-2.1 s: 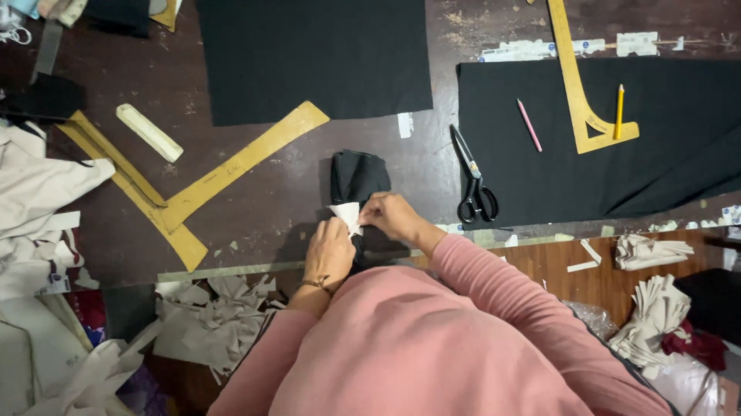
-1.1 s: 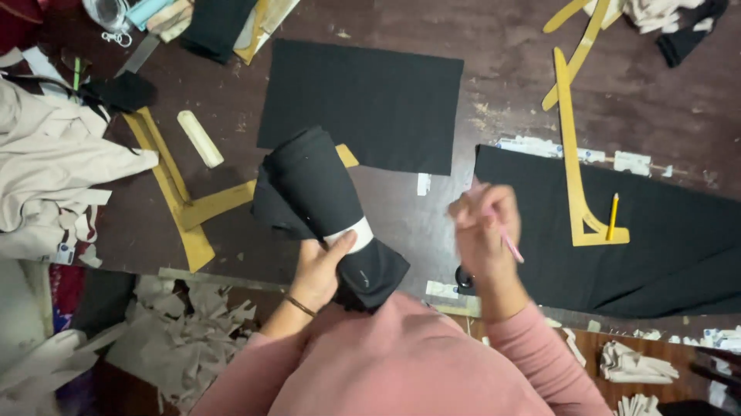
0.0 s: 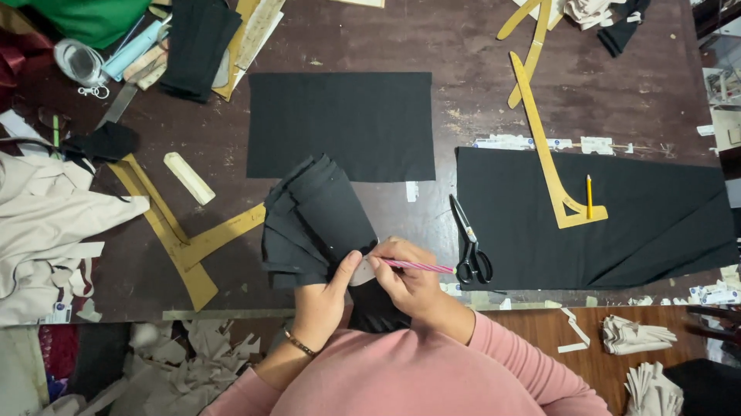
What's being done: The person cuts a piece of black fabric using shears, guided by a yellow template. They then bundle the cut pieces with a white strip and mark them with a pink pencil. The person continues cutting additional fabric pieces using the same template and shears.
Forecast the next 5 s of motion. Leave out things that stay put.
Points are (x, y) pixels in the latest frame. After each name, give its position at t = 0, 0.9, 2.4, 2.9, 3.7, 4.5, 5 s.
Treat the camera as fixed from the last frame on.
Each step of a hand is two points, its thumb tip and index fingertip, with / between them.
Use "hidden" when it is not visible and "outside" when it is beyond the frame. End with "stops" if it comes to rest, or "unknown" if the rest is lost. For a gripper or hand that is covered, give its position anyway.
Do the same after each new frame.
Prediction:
pink pencil: (411, 266) (421, 253) (442, 230) (436, 243) (447, 234) stops
left hand: (355, 256)/(341, 234) (355, 251)/(341, 233) (342, 251)/(351, 257) (341, 264)/(332, 242) (340, 255)/(329, 227) (342, 252)/(332, 222) (335, 257)/(326, 230)
right hand: (373, 257)/(371, 261) (381, 248)/(379, 257) (395, 236)/(394, 241) (379, 243)/(377, 254) (398, 236)/(393, 243) (394, 234)/(388, 243) (389, 236)/(386, 248)

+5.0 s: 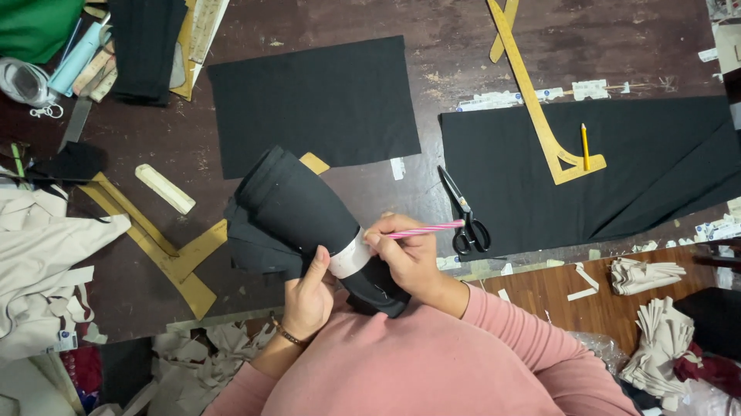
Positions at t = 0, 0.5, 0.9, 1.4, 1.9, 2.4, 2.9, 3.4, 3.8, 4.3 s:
black fabric bundle with white band: (315, 229) (313, 229) (314, 230) (314, 231) (311, 228) (309, 229) (315, 227) (238, 251) (104, 278) (138, 267)
pink pencil: (419, 231) (419, 225) (422, 220) (422, 215) (411, 246) (407, 244) (417, 238) (325, 244) (189, 268) (198, 299)
left hand: (322, 252)/(310, 225) (322, 249)/(308, 219) (321, 252)/(308, 223) (322, 261)/(316, 234) (325, 246)/(309, 218) (323, 246)/(311, 220) (323, 252)/(315, 231) (244, 261)/(272, 279) (111, 288)/(144, 268) (145, 281)/(148, 257)
right hand: (368, 231)/(367, 244) (372, 229)/(369, 241) (377, 224)/(373, 233) (377, 223)/(373, 233) (363, 241)/(363, 252) (363, 243)/(365, 254) (370, 238)/(368, 251) (284, 254)/(282, 258) (152, 275)/(157, 275) (152, 295)/(155, 296)

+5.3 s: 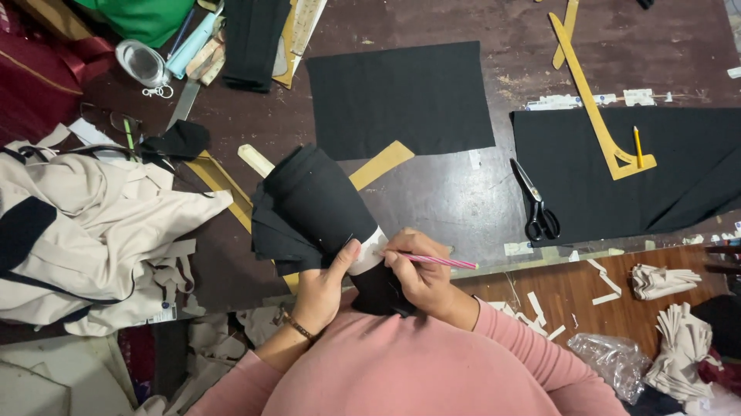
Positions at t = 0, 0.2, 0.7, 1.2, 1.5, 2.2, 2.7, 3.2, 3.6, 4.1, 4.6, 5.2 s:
black fabric bundle with white band: (332, 226) (330, 226) (326, 228) (326, 229) (351, 225) (338, 227) (328, 229) (450, 201) (657, 88) outside stops
pink pencil: (432, 260) (436, 256) (434, 248) (443, 242) (442, 240) (437, 236) (458, 245) (597, 224) outside (672, 58) (544, 189) (559, 171)
yellow flared template: (370, 172) (370, 172) (370, 172) (370, 172) (370, 172) (370, 172) (370, 172) (370, 172) (370, 172) (370, 172) (370, 172) (286, 211)
left hand: (354, 250)/(346, 230) (353, 245)/(345, 225) (346, 249)/(337, 225) (344, 253)/(333, 223) (352, 253)/(344, 234) (352, 252)/(347, 232) (349, 229)/(352, 214) (508, 177)/(516, 181) (537, 186)/(526, 185) (498, 187)/(488, 190) (439, 205)/(436, 198) (303, 217)/(280, 206)
right hand: (388, 248)/(385, 253) (389, 246)/(385, 254) (391, 242)/(387, 246) (399, 237)/(393, 240) (400, 236)/(395, 236) (395, 233)/(391, 236) (419, 257)/(427, 211) (561, 222)/(550, 200) outside (653, 50)/(661, 44) (522, 189)/(529, 184) (556, 173)/(561, 165)

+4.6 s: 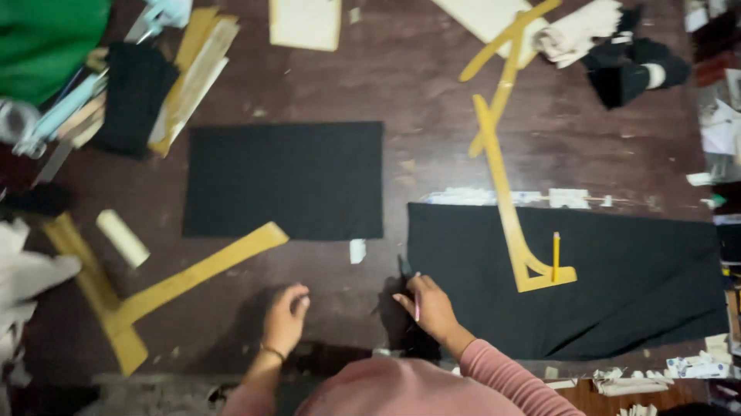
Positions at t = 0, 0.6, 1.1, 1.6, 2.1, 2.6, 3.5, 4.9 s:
pink pencil: (417, 303) (449, 281) (441, 271) stops
rectangular black fabric piece: (285, 181) (285, 181) (278, 179) (274, 155) (233, 159) (269, 275) (275, 263) (263, 269)
yellow flared template: (199, 275) (144, 285) (87, 296) (79, 291) stops
left hand: (304, 301)/(306, 291) (152, 297)/(134, 280) (184, 234)/(182, 218) (218, 233)/(214, 201) (100, 195)/(120, 178) (176, 350)/(197, 322) (187, 307)/(175, 308) (137, 304)/(130, 296)
right hand: (396, 297)/(408, 291) (447, 279)/(452, 272) (366, 237)/(361, 229) (371, 166)/(367, 164) (401, 204)/(388, 189) (370, 339)/(363, 335) (374, 294)/(386, 293) (375, 303)/(384, 298)

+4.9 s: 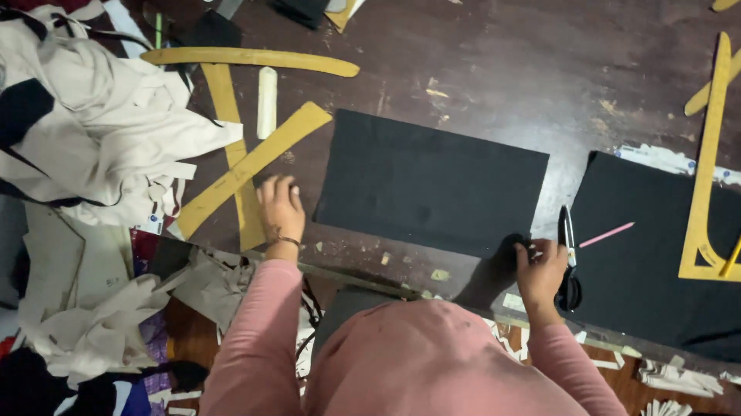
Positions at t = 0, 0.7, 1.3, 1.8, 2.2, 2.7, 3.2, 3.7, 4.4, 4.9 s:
yellow flared template: outside outside outside outside (387, 20) (405, 197) (424, 226) stops
left hand: (295, 189)/(292, 180) (332, 80)/(345, 72) outside outside (370, 60)/(372, 55) (372, 185)/(365, 181) (344, 232)/(334, 215) (330, 207)/(334, 197) (331, 200)/(331, 195) (327, 186)/(324, 176)
right hand: (521, 248)/(536, 245) (474, 203)/(476, 201) (472, 195)/(477, 196) (473, 195)/(478, 198) (464, 175)/(466, 178) (502, 232)/(500, 218) (510, 247)/(518, 237) (539, 245)/(542, 240) (526, 238)/(533, 234) (534, 229)/(543, 226)

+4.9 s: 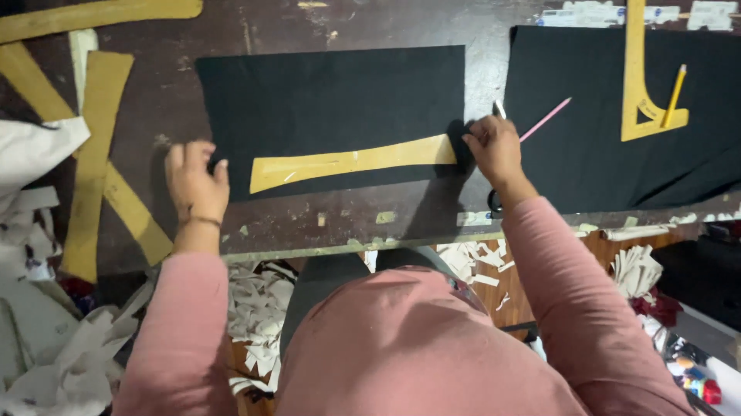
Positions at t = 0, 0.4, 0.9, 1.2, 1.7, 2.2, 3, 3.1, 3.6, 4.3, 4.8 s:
rectangular black fabric piece: (336, 121) (333, 125) (333, 125) (333, 125) (333, 125) (333, 125) (336, 125) (333, 124) (335, 127) (341, 126) (346, 135)
left hand: (222, 163)/(209, 152) (247, 189)/(242, 186) (247, 189)/(240, 186) (248, 189)/(240, 185) (246, 191)/(238, 185) (239, 186)/(231, 181) (222, 165)/(211, 162) (221, 166)/(209, 162) (212, 180)/(208, 175) (233, 224)/(241, 204) (231, 225)/(239, 205)
right hand: (468, 138)/(476, 132) (450, 162)/(455, 161) (448, 168)/(454, 171) (448, 168)/(453, 169) (446, 168)/(452, 167) (451, 162)/(457, 165) (463, 141)/(470, 135) (463, 141)/(469, 134) (468, 160)/(471, 156) (464, 180)/(462, 179) (459, 200)/(461, 199)

